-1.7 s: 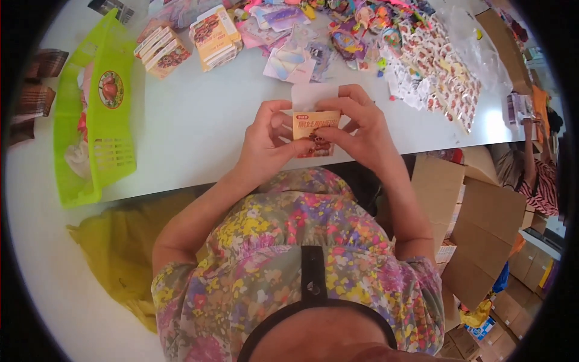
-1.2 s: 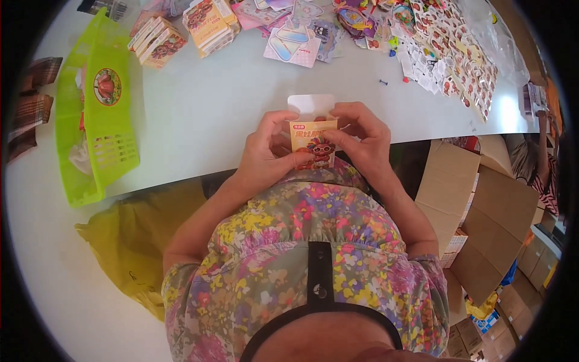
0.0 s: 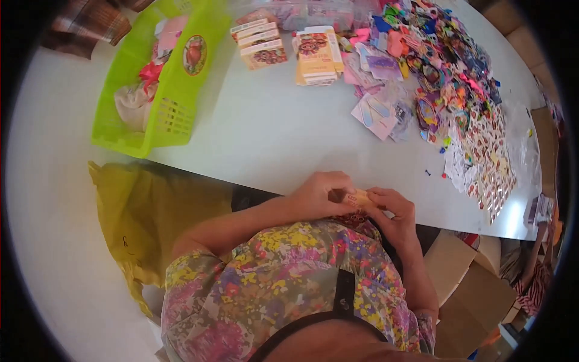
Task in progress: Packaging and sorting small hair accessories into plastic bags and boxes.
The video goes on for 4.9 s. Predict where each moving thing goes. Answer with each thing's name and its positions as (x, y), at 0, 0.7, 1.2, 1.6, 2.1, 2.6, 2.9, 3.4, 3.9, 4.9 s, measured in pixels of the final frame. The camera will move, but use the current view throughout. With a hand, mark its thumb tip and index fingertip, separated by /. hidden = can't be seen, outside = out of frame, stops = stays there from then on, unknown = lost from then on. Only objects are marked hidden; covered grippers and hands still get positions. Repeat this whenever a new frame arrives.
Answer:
yellow cartoon-printed box: (355, 203) (269, 60) (275, 56) stops
yellow cartoon-printed box: (315, 52) (315, 52) (324, 43) (337, 44) (326, 50) (353, 119) (377, 160) (367, 182) (354, 202) (351, 211)
left hand: (350, 205)/(349, 196) (271, 73)/(259, 69) (270, 70)/(241, 61) (251, 72)/(233, 67) (300, 75)/(295, 68) (353, 156)/(382, 99) (383, 190)/(396, 149) (364, 178)/(361, 148) (352, 183)/(353, 166) (342, 190)/(348, 191)
right hand: (367, 208)/(369, 195) (364, 112)/(367, 96) (332, 62)/(347, 55) (353, 52)/(357, 51) (347, 47)/(349, 49) (384, 129)/(383, 130) (388, 155)/(393, 135) (384, 175)/(386, 161) (376, 182)/(372, 175) (368, 205)/(366, 196)

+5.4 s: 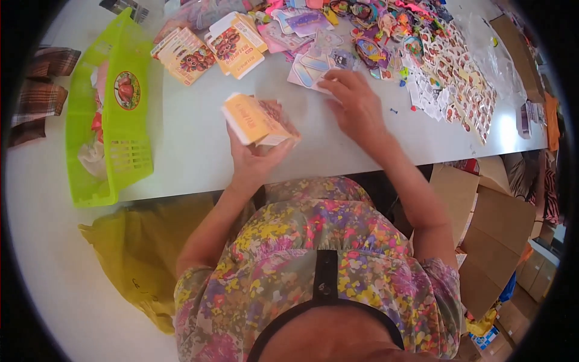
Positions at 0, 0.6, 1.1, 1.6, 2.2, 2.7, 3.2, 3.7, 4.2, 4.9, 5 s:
yellow cartoon-printed box: (260, 122) (273, 108) (277, 104) (297, 100) (295, 98) (306, 110) (322, 117) (330, 116) (323, 111) stops
pastel hair clip card: hidden hidden (326, 41) (336, 40) (330, 74) hidden hidden hidden hidden hidden hidden
small white accessory card: hidden hidden hidden hidden hidden hidden (421, 101) (354, 104) hidden hidden hidden
purple hair accessory packet: hidden hidden hidden hidden hidden (369, 50) (369, 50) (369, 50) (369, 45) (382, 46) (381, 52)
left hand: (292, 148)/(260, 102) (286, 124)/(268, 83) (297, 130)/(276, 88) (315, 120)/(289, 82) (309, 111)/(284, 80) (321, 126)/(298, 88) (335, 133)/(318, 92) (340, 131)/(326, 93) (338, 127)/(313, 88) stops
right hand: (326, 104)/(319, 96) (331, 78)/(311, 60) (335, 42)/(333, 33) (359, 33)/(355, 34) (358, 74)/(355, 66) (377, 97)/(380, 91) (426, 94)/(426, 92) (366, 103)/(362, 97) (373, 50)/(374, 41) (389, 53)/(387, 36) (390, 56)/(388, 38)

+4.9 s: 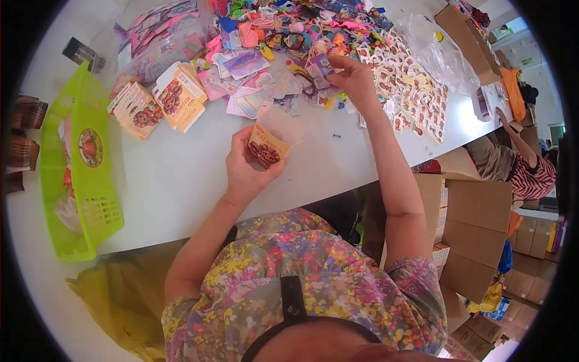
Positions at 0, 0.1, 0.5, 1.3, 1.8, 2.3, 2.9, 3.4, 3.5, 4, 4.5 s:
yellow cartoon-printed box: (267, 148) (267, 147) (266, 149) (269, 148) (278, 159) (264, 145) (265, 143) (269, 142) (267, 142) (263, 140) (263, 145)
purple hair accessory packet: (321, 71) (321, 78) (330, 73) (309, 124) (303, 134) (305, 137) (300, 128) (281, 119) (272, 117) (263, 127) hidden
left hand: (284, 159)/(257, 128) (285, 159)/(257, 128) (284, 161)/(256, 129) (282, 163)/(255, 127) (289, 185)/(275, 136) (283, 167)/(254, 123) (278, 156)/(254, 124) (279, 156)/(258, 124) (279, 154)/(257, 124) (279, 151)/(250, 123) (280, 152)/(252, 126)
right hand: (329, 77)/(326, 60) (330, 80)/(327, 62) (339, 64)/(335, 65) (316, 112)/(313, 111) (294, 127)/(288, 121) (289, 145)/(285, 127) (307, 136)/(304, 119) (287, 126)/(288, 118) (286, 122)/(286, 113) (280, 124)/(275, 120) (278, 130)/(274, 127)

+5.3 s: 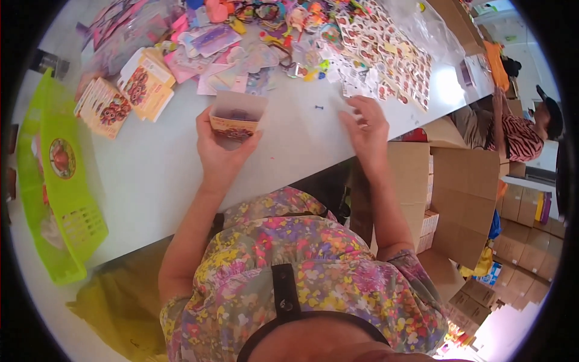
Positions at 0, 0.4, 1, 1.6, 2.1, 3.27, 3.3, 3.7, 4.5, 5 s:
yellow cartoon-printed box: (233, 127) (232, 125) (231, 128) (245, 130) (250, 129) (261, 114) (260, 115) (257, 126) (250, 122) (249, 124)
small white-backed sticker: hidden hidden (379, 75) (251, 117) (253, 119) hidden hidden (262, 118) (253, 112) (254, 113)
left hand: (259, 134)/(222, 106) (257, 134)/(221, 105) (257, 136)/(222, 106) (268, 137)/(233, 112) (271, 140)/(233, 113) (284, 132)/(252, 102) (281, 132)/(247, 103) (276, 140)/(238, 111) (271, 134)/(236, 110) (270, 133)/(233, 108)
right hand: (341, 114)/(347, 100) (360, 100)/(362, 98) (379, 80)/(377, 77) (267, 119)/(261, 114) (276, 12)/(277, 9) (110, 7)/(105, 10) outside (291, 8)/(296, 1) outside outside

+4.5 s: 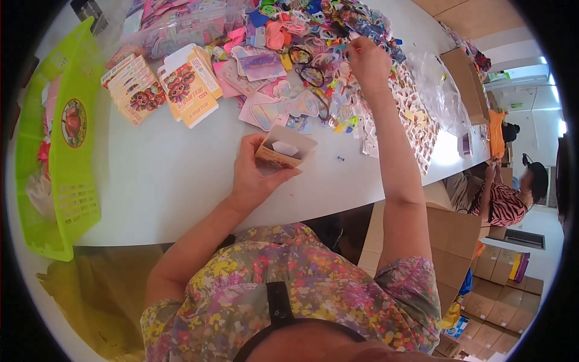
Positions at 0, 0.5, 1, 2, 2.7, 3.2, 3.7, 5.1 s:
yellow cartoon-printed box: (280, 156) (279, 157) (278, 151) (280, 141) (282, 156) (281, 155) (279, 144) (276, 145)
teal hair tie: hidden (354, 54) (312, 113) (311, 132) (289, 150) (287, 147) (289, 133) hidden
yellow hair tie: hidden hidden hidden hidden hidden (341, 59) (319, 106) (283, 137)
left hand: (297, 171)/(269, 141) (295, 170)/(267, 139) (295, 164)/(266, 134) (296, 156)/(268, 127) (293, 169)/(267, 142) (295, 169)/(269, 143) (292, 158)/(265, 133) (289, 156)/(264, 134)
right hand: (351, 46)/(356, 46) (360, 43)/(365, 35) (337, 121)/(337, 110) (332, 128)/(330, 124) (325, 104)/(321, 98) (340, 55)/(340, 53) (336, 88)/(324, 85) (293, 137)/(288, 124)

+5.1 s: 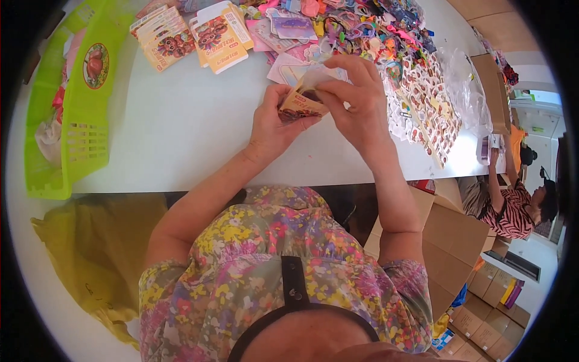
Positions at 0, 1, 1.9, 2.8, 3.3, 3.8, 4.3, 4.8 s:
yellow cartoon-printed box: (302, 104) (301, 101) (306, 117) (287, 170) (286, 172) (229, 134) (173, 55) (173, 58)
yellow cartoon-printed box: (219, 38) (219, 38) (219, 38) (219, 38) (219, 38) (219, 38) (219, 38) (248, 36)
left hand: (314, 117)/(291, 91) (311, 115)/(290, 90) (315, 122)/(297, 96) (278, 150)/(275, 143) (275, 157)/(278, 151) (222, 147)/(214, 126) (165, 69)/(155, 67) (179, 92)/(153, 80)
right hand: (323, 94)/(319, 80) (326, 91)/(328, 83) (319, 110)/(338, 88) (303, 149)/(300, 146) (304, 154)/(304, 152) (298, 163)/(298, 134) (254, 67)/(268, 33) (271, 48)/(274, 42)

